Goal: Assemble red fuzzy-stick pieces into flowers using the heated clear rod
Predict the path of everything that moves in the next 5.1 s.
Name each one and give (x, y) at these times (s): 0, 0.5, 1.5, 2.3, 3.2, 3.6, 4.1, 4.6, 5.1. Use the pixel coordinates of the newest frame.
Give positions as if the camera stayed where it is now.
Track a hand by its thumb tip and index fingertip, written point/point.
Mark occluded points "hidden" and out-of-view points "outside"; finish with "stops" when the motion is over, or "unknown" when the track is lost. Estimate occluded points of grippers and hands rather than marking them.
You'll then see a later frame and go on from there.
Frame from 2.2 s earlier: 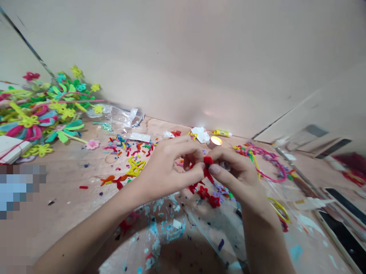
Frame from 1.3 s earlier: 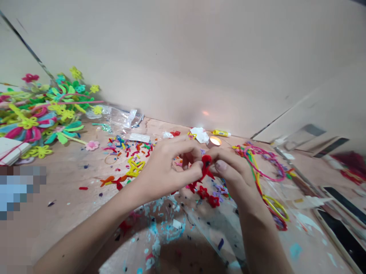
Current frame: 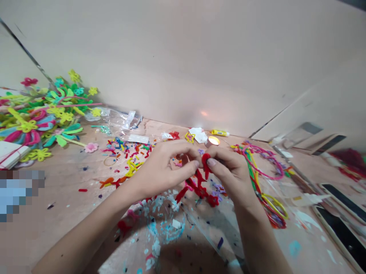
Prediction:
red fuzzy-stick piece string: (205, 165) (202, 167) (197, 166) (194, 158) (192, 174) (190, 176) (183, 170) (175, 175) (172, 189)
left hand: (196, 163)/(199, 171) (201, 158)/(199, 162) (200, 154)/(193, 161) (194, 147)/(189, 150) (209, 160)/(200, 150) (208, 155)/(204, 154) (201, 151)/(198, 155) (189, 150)/(187, 158) (206, 162)/(207, 156)
right hand: (205, 157)/(207, 171) (201, 160)/(207, 175) (202, 157)/(204, 172) (207, 149)/(206, 158) (209, 149)/(207, 158) (211, 148)/(208, 157) (212, 149)/(210, 160) (232, 143)/(225, 154) (224, 151)/(218, 161)

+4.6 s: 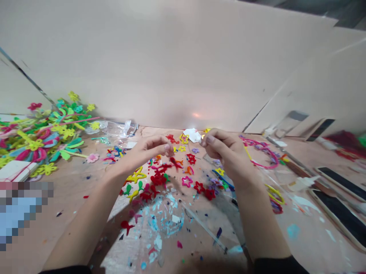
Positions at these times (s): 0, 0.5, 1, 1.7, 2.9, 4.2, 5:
red fuzzy-stick piece string: (163, 169) (161, 180) (165, 174) (156, 168) (148, 176) (139, 166) (155, 168)
left hand: (173, 147)/(173, 154) (188, 155)/(191, 150) (179, 143)/(177, 145) (166, 134)/(165, 135) (161, 136)/(164, 137) (144, 125)/(150, 126) (166, 139)/(169, 139)
right hand: (206, 136)/(204, 147) (197, 143)/(197, 153) (195, 140)/(190, 138) (203, 142)/(204, 141) (202, 194)/(203, 195) (174, 158)/(173, 159) (161, 149)/(160, 150)

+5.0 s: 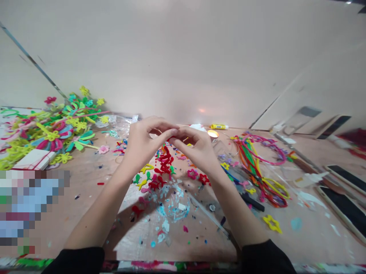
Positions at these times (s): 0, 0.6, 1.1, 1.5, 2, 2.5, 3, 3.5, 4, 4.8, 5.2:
red fuzzy-stick piece string: (165, 156) (163, 159) (168, 156) (170, 155) (172, 151) (177, 151) (177, 151) (177, 152) (174, 140) (176, 137) (176, 134)
left hand: (176, 129)/(179, 130) (175, 129)/(177, 130) (177, 130)/(179, 128) (177, 140)/(173, 135) (174, 136)/(177, 136) (179, 138)/(181, 136) (181, 137)/(180, 139) (184, 138)/(180, 139) (177, 135)/(176, 134) (180, 136)/(177, 131) (180, 134)/(176, 129)
right hand: (171, 139)/(170, 140) (167, 142)/(164, 140) (172, 137)/(170, 138) (174, 135)/(176, 137) (178, 133)/(178, 136) (179, 134)/(178, 135) (180, 133)/(180, 135) (181, 133)/(180, 135) (178, 135)/(181, 138) (186, 135)/(182, 122) (185, 135)/(177, 129)

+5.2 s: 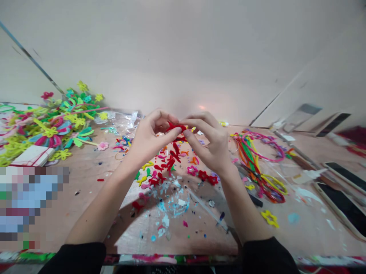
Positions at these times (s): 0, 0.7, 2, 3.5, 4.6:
red fuzzy-stick piece string: (177, 129) (175, 127) (176, 130) (185, 127) (171, 114)
left hand: (181, 130)/(176, 125) (179, 127)/(179, 125) (181, 131)/(183, 131) (193, 131)/(193, 128) (174, 119)/(174, 118)
right hand: (186, 131)/(178, 124) (184, 130)/(177, 129) (187, 128)/(183, 127) (193, 124)/(192, 127) (202, 202)/(199, 203)

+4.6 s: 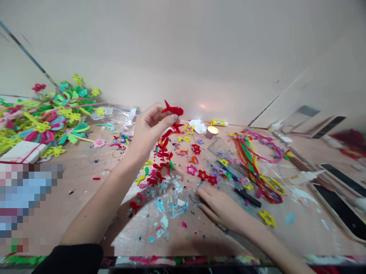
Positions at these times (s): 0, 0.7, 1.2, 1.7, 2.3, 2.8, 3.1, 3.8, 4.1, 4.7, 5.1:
red fuzzy-stick piece string: (173, 111) (172, 110) (171, 112) (173, 114) (173, 114) (173, 114) (172, 114) (172, 114) (173, 114) (176, 117) (178, 118)
clear glue rod: (207, 211) (247, 126) (221, 132) (221, 134) (220, 134) (219, 135) (219, 135) (219, 134) (222, 129) (232, 112) (222, 108)
left hand: (177, 116)/(177, 115) (175, 115)/(174, 115) (177, 117)/(174, 119) (177, 119)/(175, 119) (177, 119)/(176, 119) (176, 119)/(176, 120) (176, 119)/(176, 119) (176, 119)/(176, 120) (175, 119)/(175, 120) (181, 122)/(179, 122) (180, 123)/(179, 125)
right hand: (201, 202)/(198, 203) (236, 123)/(239, 122) (224, 125)/(222, 126) (221, 129)/(220, 129) (221, 129)/(219, 130) unknown

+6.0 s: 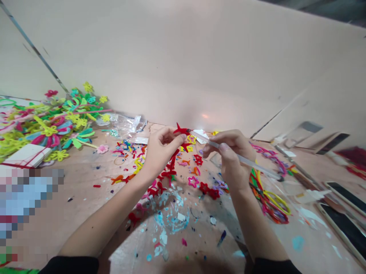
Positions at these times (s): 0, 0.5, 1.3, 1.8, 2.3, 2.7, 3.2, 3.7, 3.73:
clear glue rod: (233, 155) (231, 156) (229, 163) (226, 165) (267, 145) (238, 176) (208, 225) (205, 226) (205, 226)
left hand: (186, 135)/(183, 140) (186, 135)/(185, 138) (188, 136)/(185, 137) (188, 136)/(184, 139) (185, 134)/(184, 135) stops
right hand: (218, 144)/(213, 141) (215, 145)/(209, 142) (211, 149)/(205, 144) (208, 153)/(200, 150) (252, 132)/(252, 123) (219, 165)/(213, 160) (205, 216)/(197, 212) (203, 216)/(194, 213) (203, 216)/(194, 213)

